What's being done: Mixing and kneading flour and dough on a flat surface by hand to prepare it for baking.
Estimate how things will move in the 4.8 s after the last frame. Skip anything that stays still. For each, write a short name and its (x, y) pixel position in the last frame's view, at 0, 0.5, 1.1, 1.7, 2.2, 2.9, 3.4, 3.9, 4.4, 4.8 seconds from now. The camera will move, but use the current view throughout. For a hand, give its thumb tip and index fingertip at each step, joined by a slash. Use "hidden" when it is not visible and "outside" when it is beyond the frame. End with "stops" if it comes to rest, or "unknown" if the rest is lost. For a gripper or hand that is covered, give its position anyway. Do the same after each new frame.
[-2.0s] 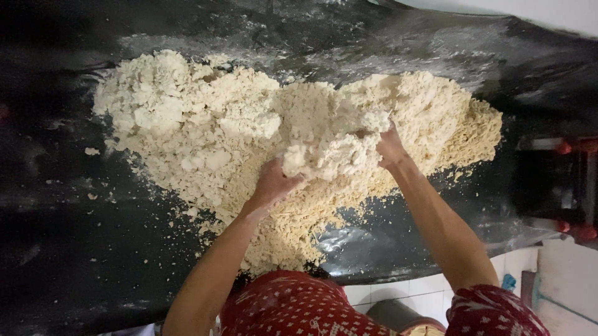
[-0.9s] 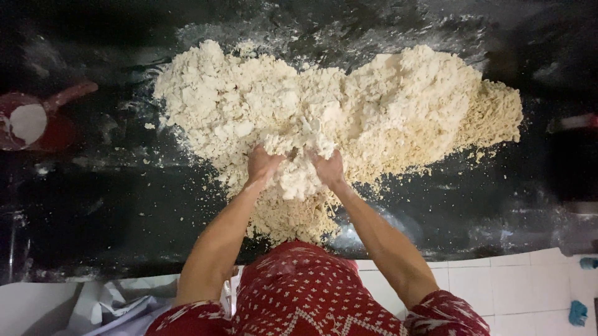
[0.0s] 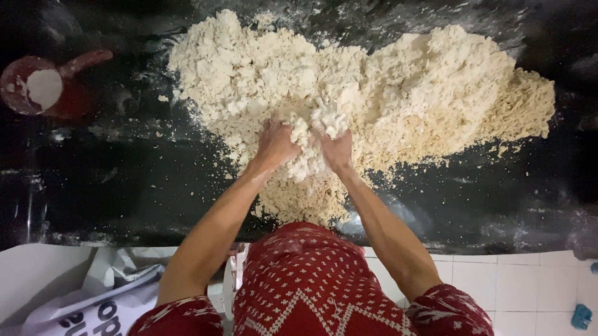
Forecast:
left hand: (304, 146)/(297, 136) (286, 163)/(297, 125) (300, 147)/(292, 140) (287, 163)/(275, 146) (295, 159)/(298, 130) (291, 159)/(282, 154) (279, 148)/(273, 139) (293, 154)/(287, 152) (304, 147)/(288, 143) (298, 168)/(298, 129)
right hand: (309, 130)/(324, 121) (313, 184)/(320, 144) (322, 150)/(327, 133) (321, 140)/(324, 126) (313, 183)/(314, 136) (329, 164)/(335, 161) (314, 157)/(316, 139) (318, 181)/(314, 140) (312, 166)/(317, 142) (314, 160)/(332, 153)

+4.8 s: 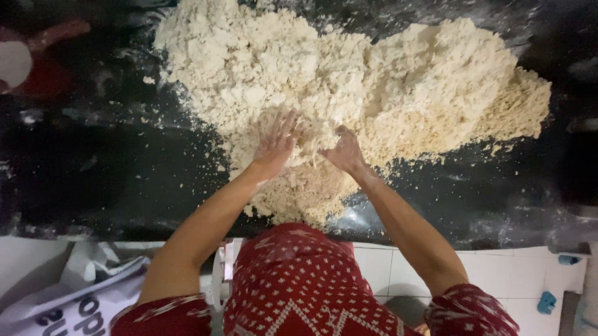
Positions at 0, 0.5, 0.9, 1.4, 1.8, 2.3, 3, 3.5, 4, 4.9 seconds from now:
crumbly pale dough: (320, 103) (320, 99) (320, 98) (318, 102) (315, 101) (315, 104) (314, 104) stops
left hand: (299, 160)/(300, 119) (304, 148)/(304, 107) (315, 139)/(303, 141) (310, 151)/(292, 121) (287, 162)/(312, 139) (299, 151)/(287, 140) (294, 119)/(270, 108) (261, 168)/(275, 136) (275, 151)/(263, 146) (293, 150)/(278, 138)
right hand: (315, 152)/(333, 144) (333, 122)/(326, 83) (327, 141)/(331, 128) (313, 135)/(303, 136) (318, 183)/(316, 135) (336, 136)/(335, 140) (319, 157)/(323, 136) (310, 167)/(300, 133) (322, 124)/(312, 119) (313, 143)/(315, 121)

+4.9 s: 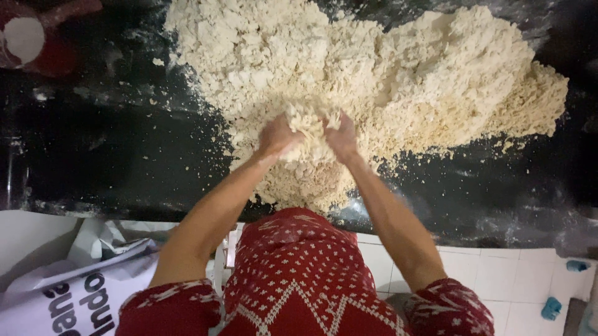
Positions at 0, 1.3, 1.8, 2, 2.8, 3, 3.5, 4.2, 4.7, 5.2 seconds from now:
crumbly pale dough: (322, 93) (322, 97) (324, 98) (324, 102) (327, 95) (328, 94) (328, 96) (331, 99) (326, 104) (323, 109)
left hand: (304, 140)/(288, 127) (292, 134)/(291, 126) (289, 179)/(292, 140) (284, 175)/(295, 142) (310, 129)/(291, 120) (294, 132)/(290, 125) (311, 146)/(300, 138) (307, 157)/(296, 152) (309, 134)/(302, 145) (295, 141)/(292, 145)
right hand: (324, 134)/(327, 111) (310, 110)/(322, 123) (330, 185)/(330, 146) (328, 181)/(330, 142) (329, 126)/(330, 122) (316, 134)/(312, 132) (314, 152)/(324, 135) (333, 168)/(316, 141) (328, 143)/(340, 130) (332, 146)/(334, 135)

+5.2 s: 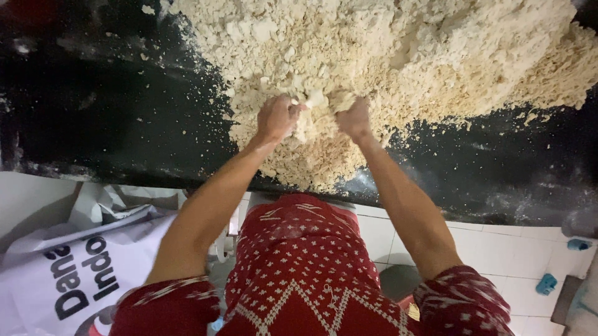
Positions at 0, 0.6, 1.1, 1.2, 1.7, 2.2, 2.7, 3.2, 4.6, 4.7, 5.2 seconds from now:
crumbly pale dough: (332, 73) (334, 77) (330, 73) (328, 70) (332, 60) (337, 61) (332, 57) (332, 59) (337, 58) (335, 59) (338, 53)
left hand: (300, 108)/(296, 113) (268, 114)/(269, 109) (247, 122)/(246, 103) (243, 126)/(231, 116) (315, 103)/(275, 111) (311, 96)/(311, 102) (306, 84)/(280, 82) (297, 114)/(317, 68) (312, 85)/(294, 82) (307, 85)/(298, 81) (293, 84)/(316, 30)
right hand: (340, 115)/(343, 103) (345, 129)/(345, 111) (359, 133)/(363, 113) (376, 134)/(382, 126) (354, 86)/(326, 92) (345, 74)/(377, 84) (296, 128)/(299, 82) (320, 137)/(327, 83) (355, 88)/(368, 55) (352, 80)/(368, 55) (328, 152)/(328, 116)

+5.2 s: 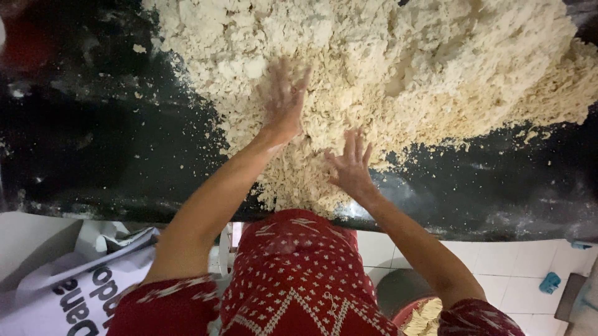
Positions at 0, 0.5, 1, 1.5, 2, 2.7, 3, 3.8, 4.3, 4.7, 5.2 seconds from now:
crumbly pale dough: (332, 84) (336, 81) (331, 84) (334, 96) (331, 89) (332, 96) (326, 99) (329, 100) (326, 97) (325, 103) (321, 101)
left hand: (287, 118)/(308, 67) (326, 105)/(313, 93) (285, 108)/(259, 96) (316, 128)/(311, 121) (298, 143)/(323, 110) (304, 120)/(300, 116) (286, 130)/(279, 109) (328, 134)/(311, 116) (311, 140)/(303, 131) (305, 130)/(292, 131) (255, 141)/(224, 107)
right hand: (326, 177)/(324, 145) (337, 117)/(351, 100) (365, 121)/(362, 118) (342, 118)/(348, 115) (335, 152)/(331, 114) (342, 111)/(347, 111) (315, 144)/(332, 136) (318, 193)/(320, 153) (337, 139)/(356, 130) (343, 126)/(345, 123) (324, 178)/(348, 132)

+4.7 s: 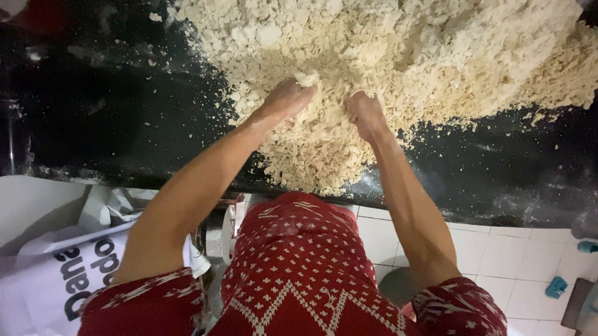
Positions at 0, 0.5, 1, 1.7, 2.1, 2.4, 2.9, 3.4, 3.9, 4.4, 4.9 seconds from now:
left hand: (315, 94)/(302, 100) (265, 112)/(236, 78) (280, 108)/(274, 108) (311, 105)/(307, 98) (293, 121)/(292, 94) (285, 146)/(296, 116) (321, 107)/(306, 111) (291, 107)/(285, 96) (311, 113)/(313, 109) (295, 119)/(294, 115) (298, 100)/(309, 59)
right hand: (351, 98)/(353, 98) (332, 147)/(357, 101) (322, 128)/(347, 97) (357, 111)/(361, 89) (343, 102)/(349, 84) (329, 132)/(314, 98) (343, 86)/(355, 78) (371, 62)/(348, 62) (334, 72)/(338, 70) (345, 109)/(329, 83) (339, 98)/(344, 81)

